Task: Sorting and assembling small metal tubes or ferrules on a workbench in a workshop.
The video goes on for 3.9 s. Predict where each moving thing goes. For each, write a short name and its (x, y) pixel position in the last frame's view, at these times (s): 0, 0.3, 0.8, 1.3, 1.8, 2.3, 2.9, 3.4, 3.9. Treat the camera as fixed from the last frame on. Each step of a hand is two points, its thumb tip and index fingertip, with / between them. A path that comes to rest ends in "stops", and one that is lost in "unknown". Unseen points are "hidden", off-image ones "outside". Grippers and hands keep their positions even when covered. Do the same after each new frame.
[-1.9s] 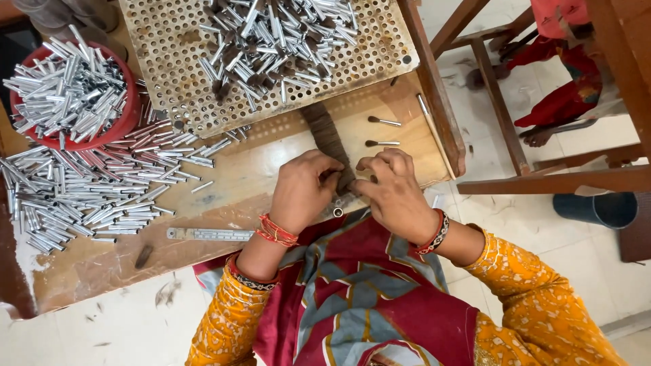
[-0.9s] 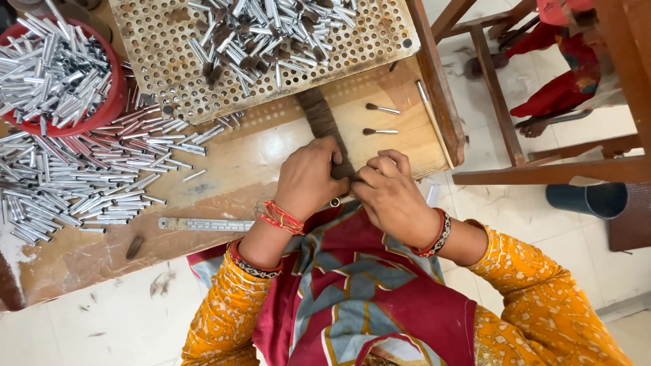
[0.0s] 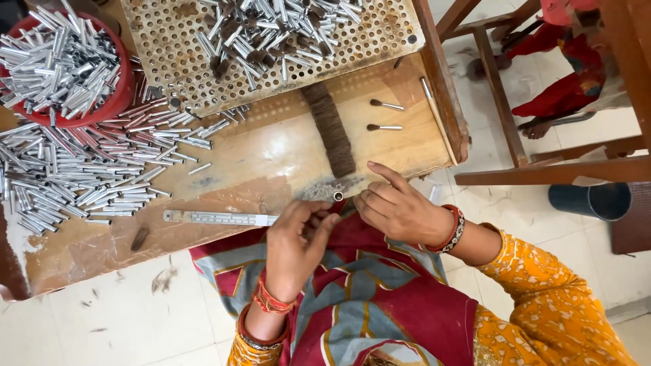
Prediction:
small brass cup mould: (338, 196) (338, 196) (338, 196) (341, 197) (344, 199) (347, 206) (341, 199) stops
tuft of brown bristles: (346, 206) (353, 221) (354, 228) (351, 196) (345, 197) (347, 205) (341, 199) stops
left hand: (331, 215)/(324, 204) (348, 225)/(348, 221) (352, 231)/(355, 232) (341, 206)/(332, 189) (340, 204)/(340, 194) (341, 215)/(322, 187) (322, 212)/(306, 178) (207, 175)/(205, 174) (310, 207)/(301, 198)
right hand: (372, 212)/(362, 200) (371, 234)/(364, 219) (367, 235)/(358, 228) (363, 200)/(361, 194) (356, 206)/(349, 193) (356, 221)/(342, 198) (350, 208)/(346, 194) (350, 203)/(344, 190) (345, 204)/(340, 190)

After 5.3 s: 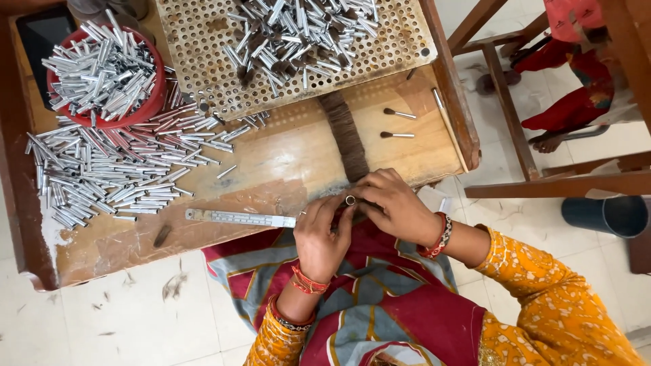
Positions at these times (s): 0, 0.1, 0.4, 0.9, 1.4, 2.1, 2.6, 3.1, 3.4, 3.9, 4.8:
tuft of brown bristles: (350, 200) (349, 198) (349, 196) (355, 197) (364, 228) (369, 232) (354, 234) (356, 234) (357, 234) (358, 235) (361, 226)
silver metal ferrule: hidden hidden hidden hidden hidden hidden hidden hidden (297, 189) (355, 235) (353, 226)
left hand: (349, 207)/(341, 196) (347, 206)/(339, 194) (345, 206)/(339, 193) (356, 216)/(340, 203) (355, 232)/(365, 233) (356, 234)/(357, 232) (353, 237)/(357, 236) (226, 173)/(221, 169) (292, 201)/(294, 177) (343, 229)/(342, 226) (343, 224)/(340, 221)
right hand: (361, 208)/(350, 191) (362, 212)/(349, 189) (351, 206)/(347, 189) (364, 201)/(360, 195) (376, 228)/(371, 221) (372, 240)/(361, 215) (368, 241)/(359, 234) (371, 230)/(361, 224) (376, 228)/(365, 222) (372, 239)/(366, 230) (368, 230)/(357, 219)

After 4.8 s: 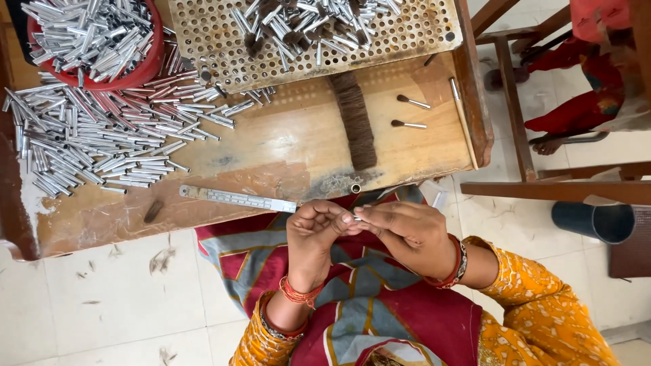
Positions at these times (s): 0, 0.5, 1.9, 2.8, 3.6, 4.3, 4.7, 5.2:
tuft of brown bristles: (365, 219) (371, 224) (366, 223) (321, 196) (312, 196) (347, 190) (362, 203) (363, 209)
silver metal ferrule: (356, 218) (354, 221) (356, 222) (305, 195) (329, 201) (332, 194) (348, 204) (355, 212)
wooden stick with metal tip: (464, 123) (464, 123) (464, 123) (457, 120) (385, 215) (466, 127) (464, 119) (464, 119)
left hand: (346, 215)/(342, 212) (346, 221)/(340, 215) (345, 222)/(340, 216) (302, 199)/(300, 191) (329, 204)/(321, 196) (341, 202)/(337, 191) (359, 214)/(353, 205) (363, 218)/(358, 211)
right hand: (372, 223)/(363, 210) (367, 241)/(367, 191) (362, 230)/(362, 207) (462, 117)/(468, 85) (384, 218)/(358, 206) (458, 140)/(454, 111) (365, 209)/(360, 196) (366, 204)/(367, 203)

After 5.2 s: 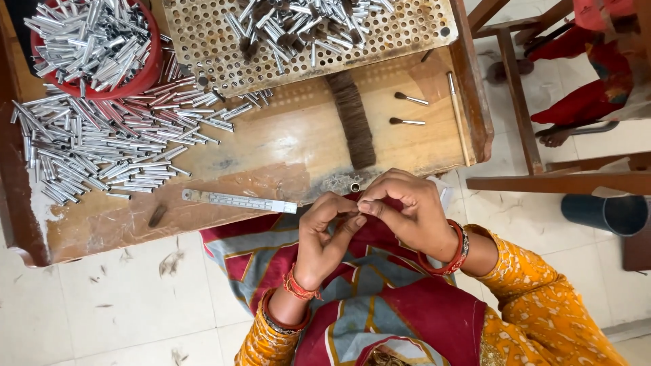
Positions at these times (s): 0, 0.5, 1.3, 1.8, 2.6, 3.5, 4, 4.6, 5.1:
tuft of brown bristles: (362, 209) (350, 210) (291, 209) (289, 209) (407, 99) stops
silver metal ferrule: (354, 212) (351, 210) (301, 209) (299, 209) (424, 104) stops
tuft of brown bristles: hidden hidden hidden hidden hidden (369, 159) (368, 175) (369, 193) (370, 212)
left hand: (363, 218)/(358, 211) (355, 224)/(339, 210) (273, 219)/(266, 205) (277, 217)/(270, 203) (367, 153)/(370, 144) (363, 167)/(361, 153) (355, 164)/(353, 142) (336, 203)/(330, 197) (364, 215)/(362, 213)
right hand: (365, 205)/(366, 203) (357, 218)/(356, 209) (322, 217)/(306, 208) (318, 218)/(302, 209) (400, 183)/(381, 172) (375, 170)/(378, 157) (380, 188)/(379, 174) (382, 196)/(377, 187) (381, 223)/(377, 214)

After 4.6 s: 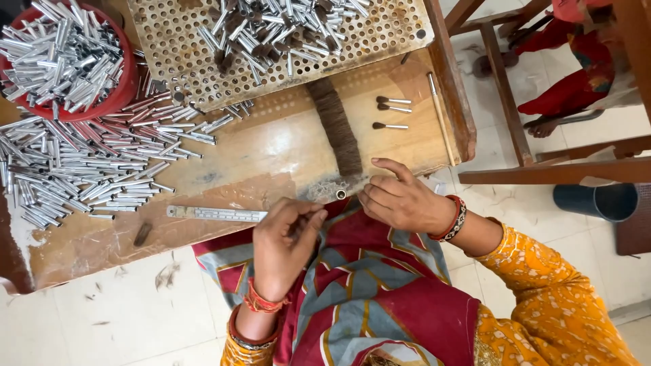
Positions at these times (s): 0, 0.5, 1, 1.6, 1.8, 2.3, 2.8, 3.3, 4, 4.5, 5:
small brass cup mould: (341, 194) (341, 194) (341, 194) (347, 193) (349, 196) (352, 199) (349, 205) (348, 193) (353, 195) (347, 194) (342, 192)
tuft of brown bristles: (355, 200) (356, 221) (354, 227) (355, 193) (353, 194) (352, 197) (349, 204) (348, 192) (353, 195) (347, 194) (342, 192)
handful of silver metal ferrules: hidden hidden hidden hidden hidden hidden hidden hidden (171, 174) (256, 165) (242, 165)
left hand: (321, 214)/(315, 208) (350, 224)/(348, 222) (351, 230)/(354, 230) (338, 201)/(338, 186) (340, 202)/(341, 189) (342, 205)/(344, 192) (344, 212)/(330, 185) (302, 215)/(290, 191) (180, 190)/(170, 165) (249, 187)/(239, 159) (321, 213)/(307, 198)
right hand: (369, 202)/(363, 194) (367, 231)/(362, 223) (364, 233)/(361, 226) (367, 194)/(361, 189) (366, 192)/(360, 187) (357, 210)/(352, 181) (358, 226)/(346, 199) (350, 202)/(344, 190) (354, 200)/(347, 186) (353, 203)/(347, 188) (348, 199)/(342, 185)

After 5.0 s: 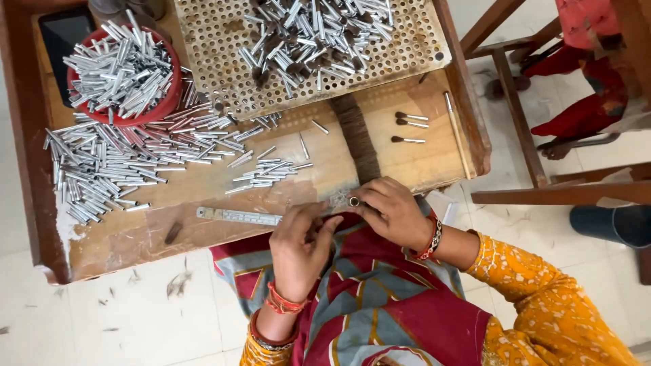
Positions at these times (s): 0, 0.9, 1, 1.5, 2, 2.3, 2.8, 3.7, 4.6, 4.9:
tuft of brown bristles: (354, 201) (357, 203) (356, 201) (353, 201) (351, 201) (361, 195) (368, 230) (364, 235) (369, 229) (370, 227)
silver metal ferrule: (303, 166) (303, 166) (303, 166) (303, 166) (303, 166) (303, 166) (303, 166) (303, 166) (307, 166) (352, 217)
left hand: (334, 219)/(322, 204) (361, 211)/(346, 196) (361, 210)/(347, 196) (350, 209)/(343, 197) (352, 209)/(347, 200) (355, 219)/(343, 200) (360, 234)/(370, 234) (363, 239)/(362, 237) (302, 166)/(298, 161) (342, 222)/(340, 215)
right hand: (359, 209)/(354, 195) (366, 212)/(356, 193) (368, 210)/(356, 193) (366, 217)/(357, 191) (356, 206)/(351, 196) (370, 199)/(366, 193) (380, 230)/(375, 225) (378, 246)/(369, 230) (393, 233)/(381, 223) (387, 234)/(378, 226)

